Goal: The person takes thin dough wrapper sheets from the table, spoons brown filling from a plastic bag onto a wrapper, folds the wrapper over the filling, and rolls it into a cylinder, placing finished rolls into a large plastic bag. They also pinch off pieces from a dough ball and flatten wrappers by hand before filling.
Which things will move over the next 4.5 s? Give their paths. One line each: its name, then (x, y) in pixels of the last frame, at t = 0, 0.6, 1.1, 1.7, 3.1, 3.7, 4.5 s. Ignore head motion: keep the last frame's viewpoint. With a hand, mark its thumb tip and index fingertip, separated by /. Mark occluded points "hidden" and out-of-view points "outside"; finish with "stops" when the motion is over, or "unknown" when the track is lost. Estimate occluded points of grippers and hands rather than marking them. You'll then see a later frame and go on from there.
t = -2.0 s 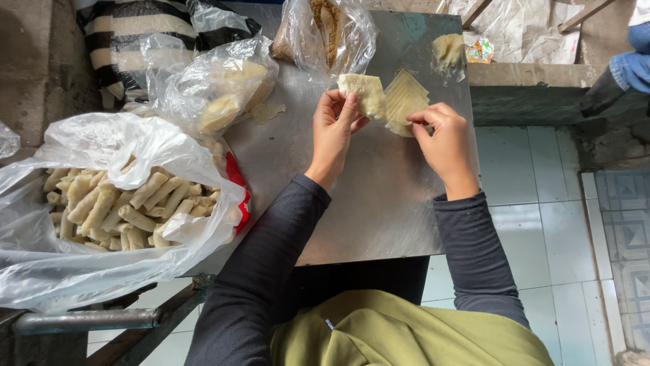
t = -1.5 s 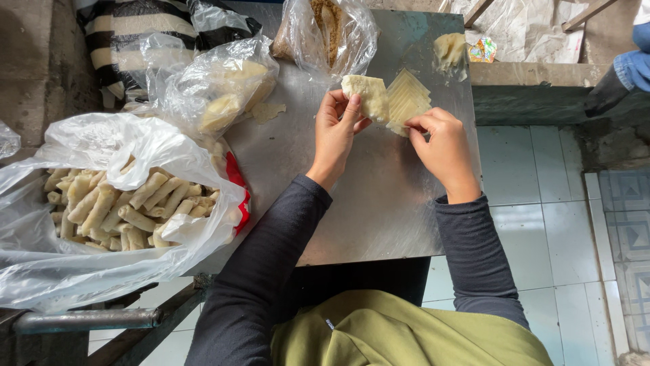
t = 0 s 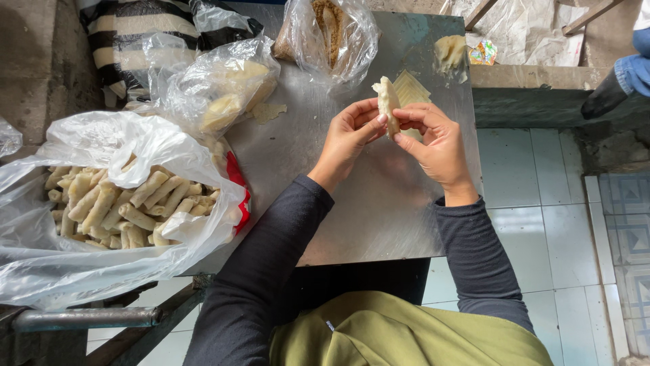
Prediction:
left hand: (383, 117)/(383, 101) (389, 123)/(386, 102) (384, 122)/(384, 102) (390, 128)/(387, 103) stops
right hand: (396, 137)/(396, 113) (405, 129)/(402, 125) (397, 141)/(399, 125) (404, 130)/(402, 123) (399, 136)/(398, 125) stops

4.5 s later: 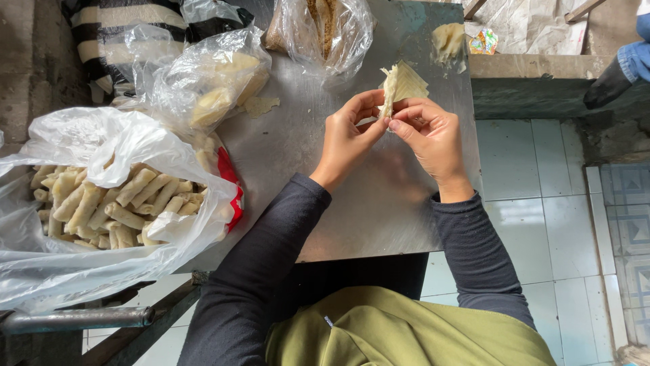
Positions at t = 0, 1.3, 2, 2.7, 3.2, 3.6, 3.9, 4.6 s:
stack of dough wrappers: (389, 93) (381, 103) (312, 110) stops
thin dough wrapper: hidden (406, 108) (386, 103) (388, 101) (385, 96) (388, 96) (383, 93) (396, 110)
thin dough wrapper: hidden (403, 108) (382, 100) (387, 99) (382, 94) (385, 94) (380, 91) (383, 105)
left hand: (388, 119)/(383, 92) (375, 123)/(374, 94) (391, 117)/(384, 95) (386, 118)/(379, 93) (381, 114)/(385, 98) (388, 120)/(385, 97) (385, 114)/(383, 98) (376, 108)/(377, 94)
right hand: (397, 121)/(395, 119) (429, 101)/(427, 101) (416, 109)/(420, 98) (398, 118)/(394, 114) (390, 128)/(394, 113) (394, 125)/(397, 112) (396, 119)/(396, 114) (406, 111)/(406, 104)

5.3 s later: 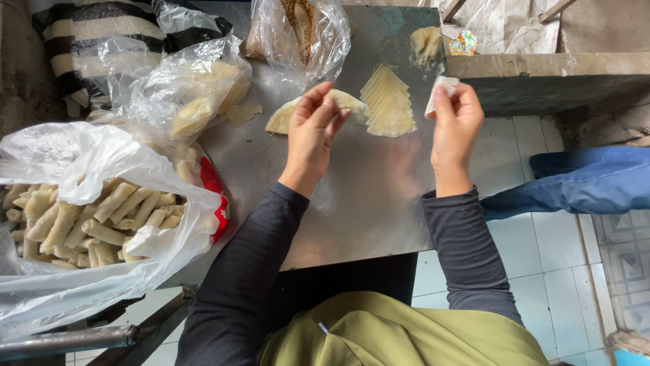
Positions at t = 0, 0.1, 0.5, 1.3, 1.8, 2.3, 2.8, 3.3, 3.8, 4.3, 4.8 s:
stack of dough wrappers: (281, 119) (281, 119) (281, 119) (281, 119) (281, 119) (312, 113) (369, 114) (387, 109) (387, 112) (376, 118) (352, 102)
thin dough wrapper: (441, 94) (414, 96) (386, 119) hidden hidden hidden hidden hidden hidden hidden hidden
thin dough wrapper: (345, 102) (335, 95) (342, 98) (391, 120) (389, 131) (389, 130) hidden hidden hidden hidden hidden
thin dough wrapper: hidden hidden hidden hidden hidden hidden hidden hidden hidden (380, 114) (413, 98)
left hand: (329, 100)/(331, 85) (321, 97)/(323, 82) (326, 97)/(327, 81) (377, 126)/(377, 108) (377, 135)/(370, 123) (314, 108)/(294, 96) (349, 108)/(344, 108) (367, 121)/(364, 114) (367, 119)/(367, 117) (364, 118)/(356, 110) (334, 103)/(331, 102)
right hand: (432, 91)/(432, 91) (413, 105)/(413, 103) (388, 130)/(386, 125) (401, 114)/(399, 104) (400, 125)/(404, 119) (405, 114)/(412, 111) (369, 129)/(378, 119) (373, 131)/(379, 122) (381, 124)/(379, 120) (389, 116)/(386, 113) (413, 110)/(413, 106)

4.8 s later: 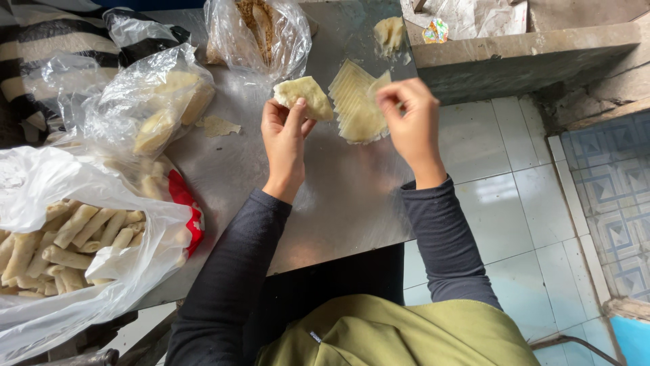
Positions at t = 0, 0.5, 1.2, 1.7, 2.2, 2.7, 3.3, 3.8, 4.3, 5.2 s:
stack of dough wrappers: (305, 97) (309, 97) (312, 97) (342, 104) (343, 111) (316, 98) (311, 95) (346, 105) (340, 105) (341, 106)
thin dough wrapper: (380, 88) (356, 125) (356, 123) hidden hidden hidden hidden hidden hidden hidden
thin dough wrapper: hidden hidden hidden hidden hidden (389, 86) (357, 127) hidden hidden hidden
left hand: (301, 100)/(298, 99) (304, 100)/(302, 100) (309, 100)/(306, 100) (335, 114)/(335, 114) (337, 118)/(342, 116) (302, 103)/(304, 101) (297, 101)/(299, 99) (336, 115)/(341, 111) stops
right hand: (381, 100)/(381, 96) (366, 138)/(363, 130) (362, 142)/(361, 134) (341, 131)/(355, 111) (351, 119)/(353, 109) (392, 89)/(391, 88) (369, 142)/(365, 136) (345, 125)/(357, 109) (350, 116)/(349, 108) (350, 113)/(350, 107)

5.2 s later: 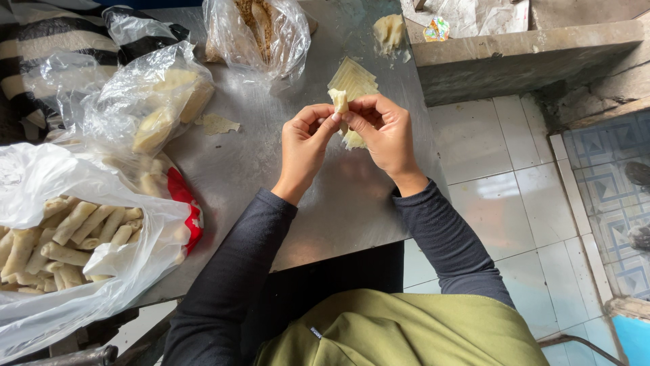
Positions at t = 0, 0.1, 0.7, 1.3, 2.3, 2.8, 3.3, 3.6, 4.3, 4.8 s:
stack of dough wrappers: (339, 105) (340, 107) (338, 106) (339, 106) (330, 102) (330, 99) (310, 98) (313, 99) (341, 107) (345, 105)
thin dough wrapper: hidden hidden hidden hidden (347, 99) (359, 95) (386, 92) (359, 131) hidden hidden
left hand: (337, 116)/(339, 110) (336, 116)/(339, 109) (333, 113)/(338, 107) (336, 114)/(338, 110) (322, 104)/(326, 105) (317, 105)/(323, 106) (285, 102)/(296, 104) (288, 101)/(298, 103) (320, 107)/(326, 112) (347, 121)/(343, 107)
right hand: (349, 113)/(348, 107) (350, 111)/(348, 106) (348, 114)/(346, 103) (349, 112)/(349, 104) (360, 101)/(362, 96) (370, 98)/(366, 93) (393, 109)/(389, 103) (376, 147)/(368, 142) (363, 133)/(372, 115) (361, 118)/(358, 112)

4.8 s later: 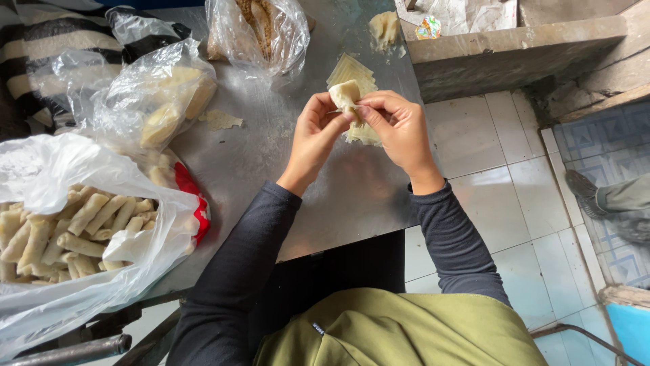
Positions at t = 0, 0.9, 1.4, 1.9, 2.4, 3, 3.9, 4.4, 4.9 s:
stack of dough wrappers: (345, 98) (344, 103) (341, 105) (346, 103) (335, 105) (335, 106) (316, 99) (308, 96) (315, 96)
thin dough wrapper: hidden (361, 95) (353, 109) (356, 98) (347, 103) (349, 100) (390, 94) (363, 125) (362, 127)
left hand: (348, 114)/(344, 100) (347, 105)/(342, 98) (340, 104)/(341, 101) (342, 109)/(335, 106) (345, 105)/(332, 100) (329, 100)/(322, 93) (322, 107)/(303, 92) (314, 101)/(297, 89) (321, 113)/(302, 86)
right hand: (362, 110)/(358, 104) (374, 97)/(366, 95) (360, 102)/(358, 103) (354, 106)/(357, 100) (353, 107)/(351, 101) (357, 99)/(356, 94) (399, 84)/(399, 83) (373, 133)/(364, 127) (367, 145)/(361, 138)

